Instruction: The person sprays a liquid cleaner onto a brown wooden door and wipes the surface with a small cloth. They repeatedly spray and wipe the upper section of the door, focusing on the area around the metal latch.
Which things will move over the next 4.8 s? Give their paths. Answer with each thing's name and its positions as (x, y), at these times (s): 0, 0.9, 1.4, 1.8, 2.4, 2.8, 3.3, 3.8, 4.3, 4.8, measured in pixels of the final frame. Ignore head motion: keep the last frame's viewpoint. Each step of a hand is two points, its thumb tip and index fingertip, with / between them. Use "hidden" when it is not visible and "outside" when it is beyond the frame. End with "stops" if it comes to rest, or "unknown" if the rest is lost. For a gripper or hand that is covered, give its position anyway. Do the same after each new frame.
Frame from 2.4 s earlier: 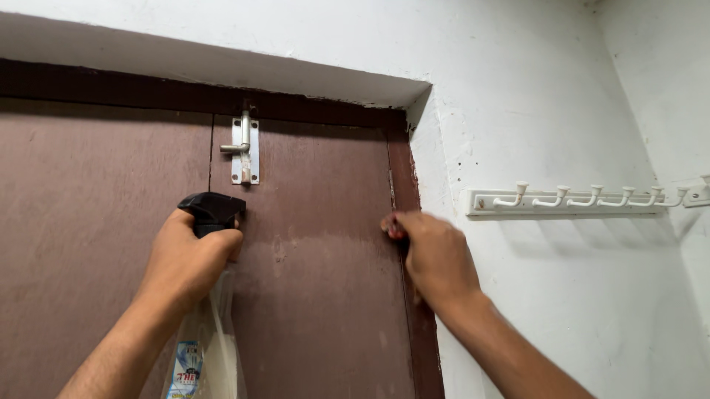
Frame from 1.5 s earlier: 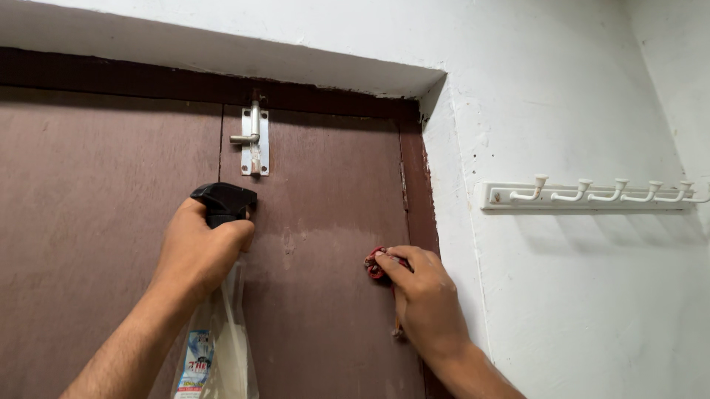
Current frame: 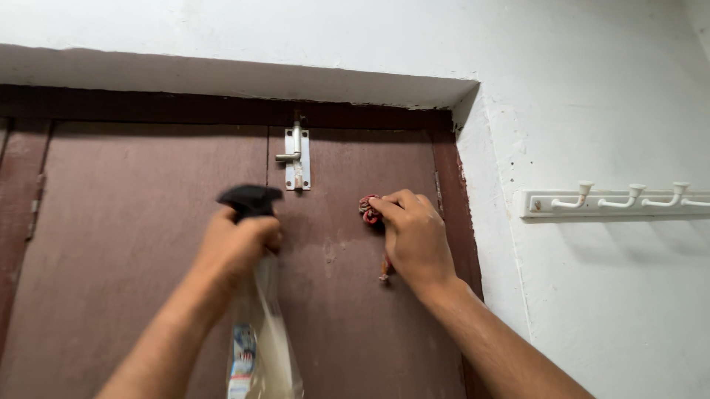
clear spray bottle with black trigger: (260, 301) (266, 256) (250, 285) (242, 318) (241, 316) (242, 314) (249, 301) stops
small red patterned cloth: (371, 211) (372, 216) (371, 216) (336, 181) (306, 165) (304, 149) (305, 151) (303, 148) (303, 151) (303, 156)
left hand: (273, 229)/(275, 220) (281, 160)/(283, 156) (272, 186)/(274, 187) (256, 233)/(262, 221) (261, 234)/(262, 220) (262, 227)/(257, 220) (259, 230)/(259, 229) (258, 227)/(258, 233) (259, 225)/(252, 226) (258, 222)/(255, 233)
right hand: (386, 213)/(372, 204) (383, 216)/(372, 207) (386, 214)/(371, 208) (349, 185)/(339, 171) (304, 163)/(302, 157) (306, 144)/(304, 144) (307, 145)/(304, 140) (308, 143)/(304, 140) (310, 144)/(303, 141) (310, 149)/(302, 146)

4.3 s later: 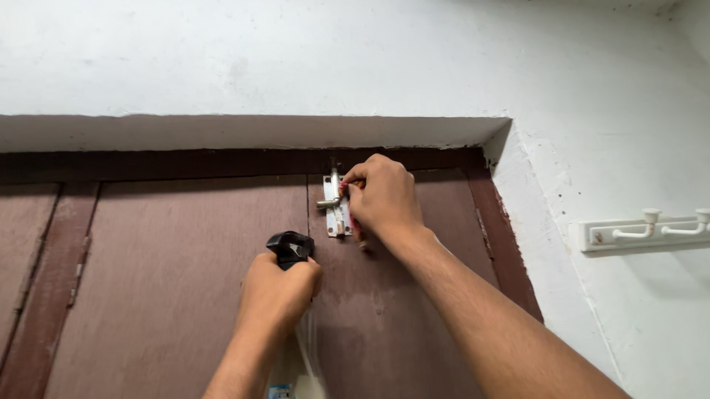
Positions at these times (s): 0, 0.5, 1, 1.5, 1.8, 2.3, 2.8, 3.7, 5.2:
clear spray bottle with black trigger: (297, 357) (298, 357) (302, 353) (303, 353) (305, 356) (302, 355) (301, 360) (293, 367) (292, 371)
small red patterned cloth: (346, 192) (347, 197) (345, 208) (345, 212) (316, 188) (317, 223) (327, 231) (332, 293) (329, 306)
right hand: (353, 185)/(346, 182) (353, 190)/(346, 187) (352, 208)/(345, 204) (353, 205)/(345, 203) (332, 186)/(318, 182) (330, 221)/(322, 214) (338, 221)/(325, 214) (350, 311)/(331, 288) (352, 322)/(330, 299)

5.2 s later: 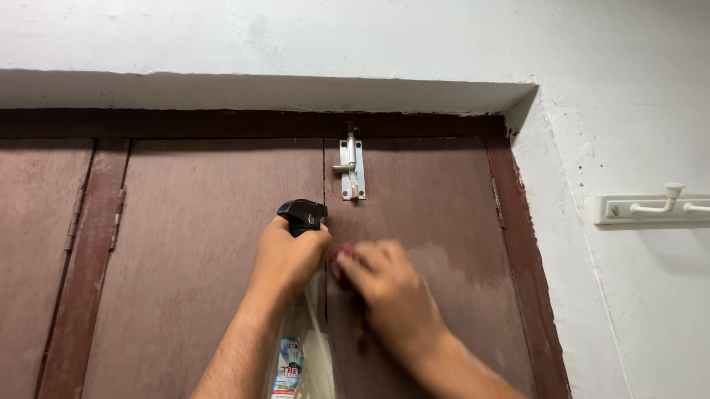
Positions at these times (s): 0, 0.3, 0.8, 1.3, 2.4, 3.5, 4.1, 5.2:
small red patterned cloth: (341, 264) (362, 238) (383, 243) (384, 284) (314, 187) (393, 261) (422, 237) (464, 226)
left hand: (322, 231)/(314, 228) (323, 233)/(311, 229) (323, 231)/(313, 228) (322, 232)/(314, 230) (314, 244)/(313, 237) (322, 242)/(320, 232) stops
right hand: (361, 279)/(342, 257) (378, 239)/(360, 222) (388, 251)/(373, 243) (402, 288)/(383, 277) (331, 190)/(319, 191) (408, 265)/(398, 260) (435, 238)/(423, 234) (480, 232)/(469, 224)

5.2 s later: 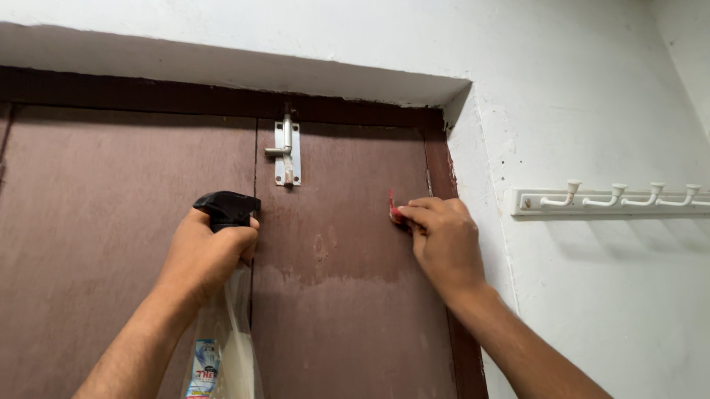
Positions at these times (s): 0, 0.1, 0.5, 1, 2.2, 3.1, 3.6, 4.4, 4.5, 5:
small red patterned cloth: (397, 214) (400, 229) (415, 227) (423, 231) (458, 284) (437, 296) (423, 307) (405, 264) (405, 289) (389, 297)
right hand: (411, 220)/(402, 212) (415, 233)/(403, 226) (432, 232)/(421, 226) (437, 235)/(426, 231) (469, 317)/(462, 294) (454, 304)/(436, 288) (440, 315)/(425, 298) (420, 270)/(408, 261) (416, 293)/(407, 284) (407, 301)/(392, 286)

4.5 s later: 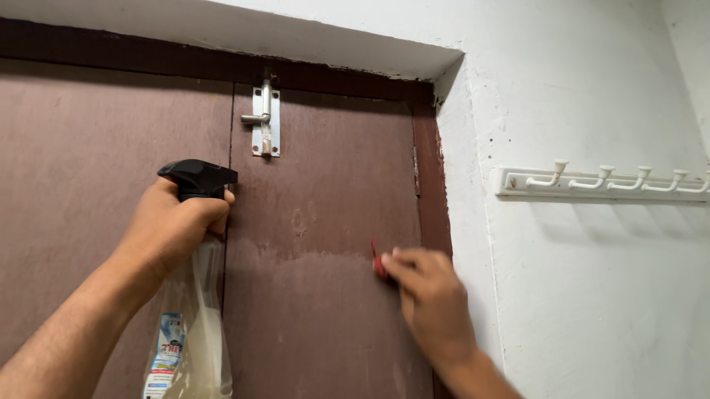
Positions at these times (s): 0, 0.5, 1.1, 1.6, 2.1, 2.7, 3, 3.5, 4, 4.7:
clear spray bottle with black trigger: (193, 292) (190, 293) (192, 297) (266, 381) (384, 364) (439, 379) (469, 390) outside outside (422, 389)
small red patterned cloth: (380, 265) (363, 273) (351, 278) (346, 278) (395, 295) (349, 267) (373, 324) (284, 348) (259, 371) (304, 278)
left hand: (221, 206)/(221, 198) (221, 201)/(217, 191) (224, 203)/(226, 198) (294, 281)/(296, 265) (375, 275)/(367, 276) (427, 295)/(382, 299) (355, 320)/(361, 303) (277, 358)/(277, 336) (241, 396)/(253, 360) (273, 280)/(287, 262)
right hand: (391, 269)/(382, 260) (381, 277)/(366, 262) (365, 285)/(355, 271) (366, 287)/(350, 266) (403, 327)/(380, 276) (422, 316)/(421, 292) (446, 312)/(436, 308) (438, 323)/(428, 325) (441, 322)/(437, 347) (418, 297)/(401, 306)

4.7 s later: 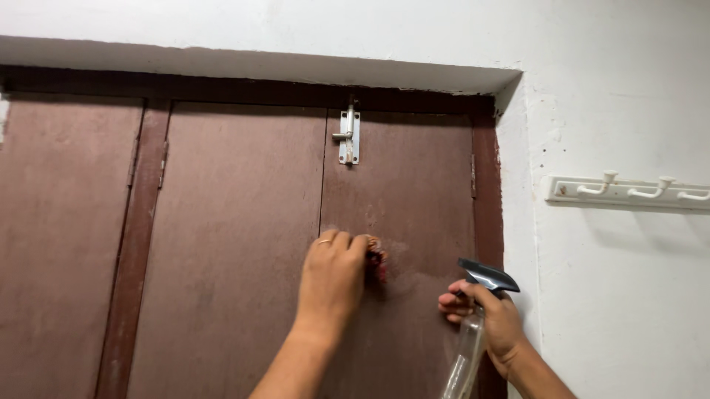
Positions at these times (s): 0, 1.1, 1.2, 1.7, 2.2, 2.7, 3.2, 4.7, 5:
small red patterned cloth: (375, 256) (423, 266) (422, 244) (405, 246) (382, 266) (366, 272) (365, 271) (336, 209) (335, 247)
left hand: (353, 255)/(363, 243) (413, 275)/(418, 264) (411, 250)/(417, 244) (390, 253)/(401, 242) (362, 266)/(377, 256) (351, 282)/(365, 267) (349, 284)/(363, 267) (326, 213)/(336, 206) (325, 250)/(334, 244)

